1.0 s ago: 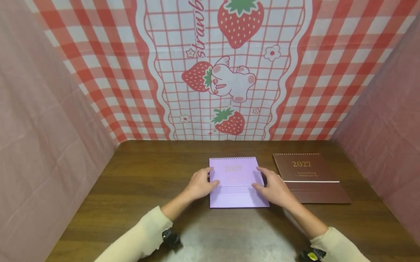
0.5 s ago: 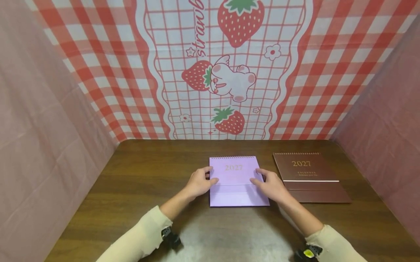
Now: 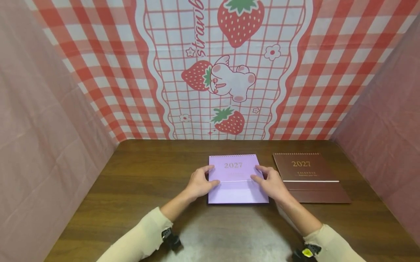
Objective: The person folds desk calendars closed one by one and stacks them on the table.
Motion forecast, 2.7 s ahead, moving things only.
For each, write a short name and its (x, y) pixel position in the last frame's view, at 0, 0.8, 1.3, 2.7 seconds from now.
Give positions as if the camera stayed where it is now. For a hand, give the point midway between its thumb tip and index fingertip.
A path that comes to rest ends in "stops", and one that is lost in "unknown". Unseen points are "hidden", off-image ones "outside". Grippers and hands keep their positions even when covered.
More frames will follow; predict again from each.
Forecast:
purple desk calendar: (236, 178) (240, 174) (253, 171) (289, 166)
left hand: (220, 173) (224, 168) (237, 167) (271, 159)
right hand: (257, 170) (262, 167) (274, 164) (312, 156)

